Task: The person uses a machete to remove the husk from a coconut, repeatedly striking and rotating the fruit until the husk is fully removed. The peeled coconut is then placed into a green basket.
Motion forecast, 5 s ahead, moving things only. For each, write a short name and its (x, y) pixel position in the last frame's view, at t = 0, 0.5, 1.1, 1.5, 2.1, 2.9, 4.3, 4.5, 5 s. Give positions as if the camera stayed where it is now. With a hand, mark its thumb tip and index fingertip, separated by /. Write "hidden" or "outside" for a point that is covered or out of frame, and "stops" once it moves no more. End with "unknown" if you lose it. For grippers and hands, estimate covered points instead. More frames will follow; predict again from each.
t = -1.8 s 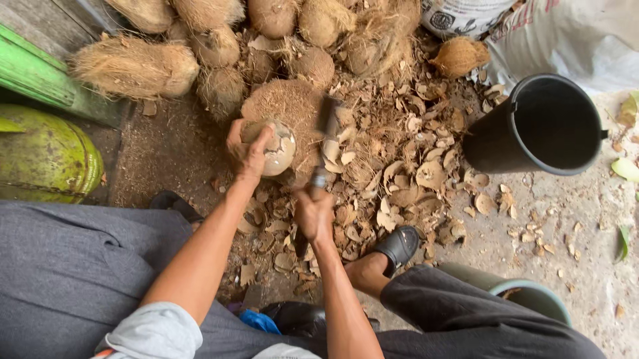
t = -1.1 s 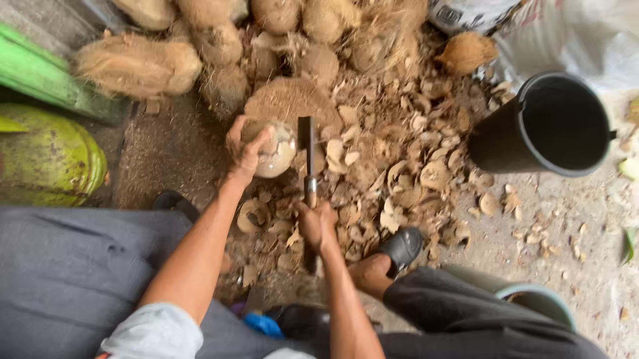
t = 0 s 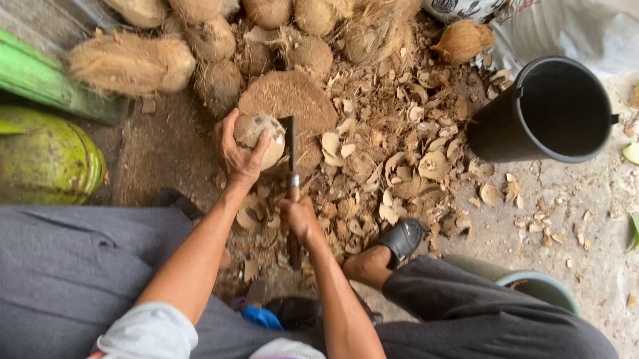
round tan dehusked coconut: (259, 142) (265, 149) (270, 136) (271, 136) (274, 134) (265, 140) stops
machete with wooden handle: (295, 184) (330, 174) (309, 173) (307, 173) (328, 157) (315, 168) (318, 169) (310, 181) (335, 164)
left hand: (269, 133)/(239, 111) (265, 119)/(259, 119) (269, 106)/(269, 111) (267, 106)/(270, 112) (269, 105)/(270, 116) (268, 114)/(258, 121) (267, 110)/(263, 120) (270, 113)/(264, 119) (262, 112)/(257, 118)
right hand: (278, 197)/(280, 205) (312, 184)/(316, 197) (299, 182)/(302, 197) (295, 181)/(294, 191) (298, 181)/(302, 198) (295, 189)/(302, 205) (303, 185)/(306, 196) (294, 187)/(296, 197) (306, 179)/(309, 196)

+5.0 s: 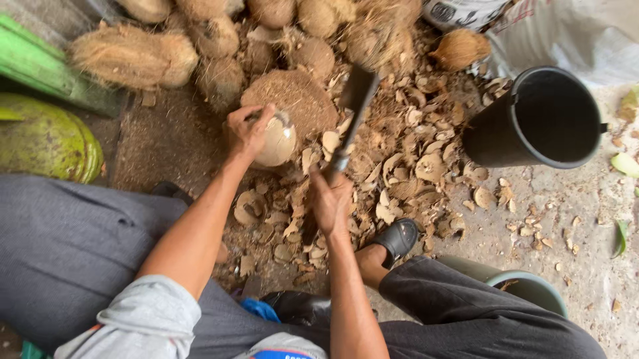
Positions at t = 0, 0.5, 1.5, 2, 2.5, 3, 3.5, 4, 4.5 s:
round tan dehusked coconut: (271, 139) (268, 137) (264, 140) (267, 133) (275, 130) (277, 136) (272, 139) (262, 153) (256, 149)
machete with wooden handle: (339, 161) (309, 178) (306, 185) (302, 178) (302, 178) (301, 175) (327, 169) (328, 173) (318, 176)
left hand: (269, 106)/(263, 112) (280, 114)/(262, 112) (275, 122)/(261, 111) (267, 115)/(259, 109) (298, 125)/(248, 105) (271, 122)/(273, 122) (261, 122)/(263, 121) (269, 142)/(253, 125) (255, 121)/(242, 128)
right hand: (310, 174)/(313, 191) (293, 192)/(295, 201) (295, 199)/(299, 203) (291, 189)/(292, 197) (288, 193)/(286, 201) (279, 182)/(281, 192) (283, 176)/(287, 183) (311, 179)/(314, 192) (308, 189)/(312, 192)

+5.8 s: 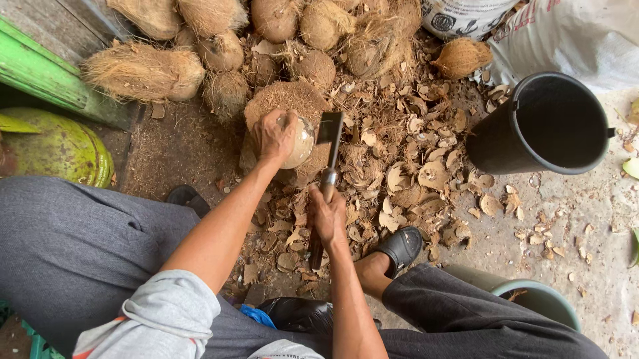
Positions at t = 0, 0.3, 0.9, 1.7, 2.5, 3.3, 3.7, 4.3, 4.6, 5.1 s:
round tan dehusked coconut: (289, 142) (289, 137) (291, 138) (289, 137) (288, 140) (287, 145) (291, 141) (278, 150) (284, 153) (279, 145)
machete with wooden handle: (329, 181) (329, 172) (342, 161) (321, 169) (317, 178) (323, 182) (329, 179) (318, 183) (322, 181) (314, 184)
left hand: (292, 111)/(287, 124) (289, 111)/(287, 122) (293, 114)/(289, 121) (289, 113)/(285, 126) (292, 112)/(289, 125) (292, 115)/(280, 118) (294, 123)/(286, 122) (271, 113)/(262, 124) (282, 124)/(273, 126) (286, 128)/(275, 122)
right hand: (312, 188)/(316, 199) (315, 181)/(318, 196) (319, 174)/(319, 194) (306, 186)/(309, 202) (308, 187)/(309, 202) (307, 191)/(309, 201) (312, 195)/(315, 200) (301, 196)/(308, 204) (306, 194)/(310, 209) (297, 199)/(304, 216)

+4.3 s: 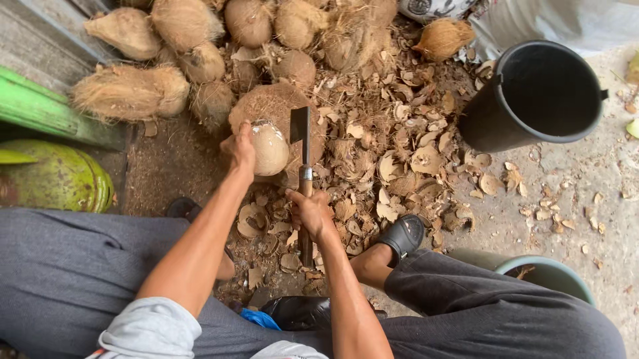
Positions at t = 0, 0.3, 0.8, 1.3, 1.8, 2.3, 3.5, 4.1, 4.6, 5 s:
machete with wooden handle: (306, 177) (309, 175) (301, 179) (303, 180) (295, 177) (298, 177) (303, 182) (311, 169) (330, 165) (317, 173)
left hand: (252, 112)/(246, 125) (263, 122)/(256, 126) (268, 126)/(257, 121) (274, 132)/(262, 122) (261, 133)/(252, 119) (263, 131)/(254, 119) (272, 110)/(261, 109) (270, 129)/(248, 116) (277, 129)/(259, 118) (274, 128)/(264, 118)
right hand: (290, 192)/(296, 200) (294, 190)/(300, 205) (285, 196)/(294, 213) (286, 192)/(293, 207) (285, 188)/(290, 199) (283, 196)/(285, 203) (299, 186)/(305, 193) (296, 188)/(301, 199) (308, 182)/(310, 195) (300, 193)/(304, 201)

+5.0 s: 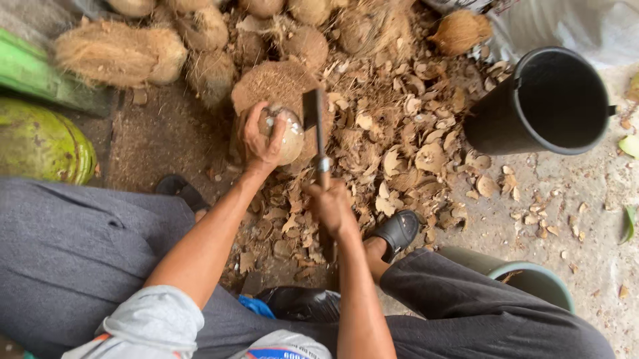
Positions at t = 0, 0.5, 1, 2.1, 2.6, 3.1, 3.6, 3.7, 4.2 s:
round tan dehusked coconut: (278, 137) (277, 136) (272, 135) (274, 143) (271, 141) (263, 138) (263, 140) (262, 139) (269, 129)
machete with wooden handle: (323, 168) (314, 170) (307, 175) (323, 176) (317, 172) (307, 163) (303, 171) (304, 170) (310, 170)
left hand: (283, 116)/(271, 104) (286, 117)/(272, 107) (277, 115)/(267, 106) (289, 133)/(272, 110) (274, 135)/(256, 107) (262, 129)/(251, 105) (264, 126)/(254, 108) (261, 125)/(253, 109) (291, 130)/(251, 98)
right hand: (305, 187)/(309, 195) (299, 186)/(303, 194) (294, 189)/(302, 196) (305, 195)/(310, 203) (299, 187)/(303, 199) (293, 185)/(299, 194) (288, 187)/(294, 199) (292, 187)/(297, 198) (300, 183)/(306, 197)

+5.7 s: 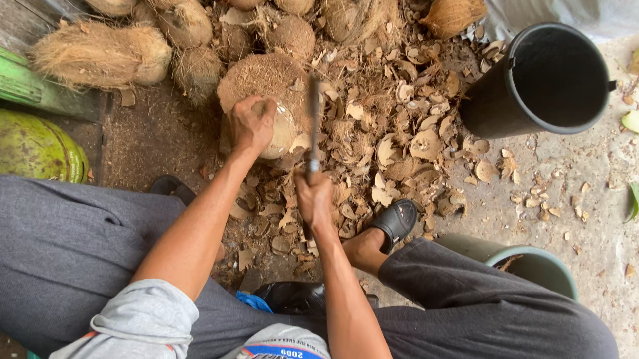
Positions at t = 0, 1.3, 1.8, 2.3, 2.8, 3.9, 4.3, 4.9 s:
round tan dehusked coconut: (272, 132) (269, 126) (264, 128) stops
machete with wooden handle: (313, 164) (325, 150) (298, 164) (321, 152) (300, 155) (319, 147) (300, 168) (302, 167)
left hand: (269, 102)/(271, 111) (263, 97)/(263, 110) (272, 109)/(257, 113) (269, 103)/(260, 95) (268, 104)/(259, 98) (266, 109)/(260, 100) (267, 108)/(263, 104) (285, 122)/(259, 85)
right hand: (298, 176)/(301, 189) (302, 164)/(304, 177) (285, 176)/(292, 188) (296, 168)/(301, 180) (290, 172)/(291, 181) (295, 168)/(302, 182) (287, 180)/(293, 187) (285, 181)/(287, 186)

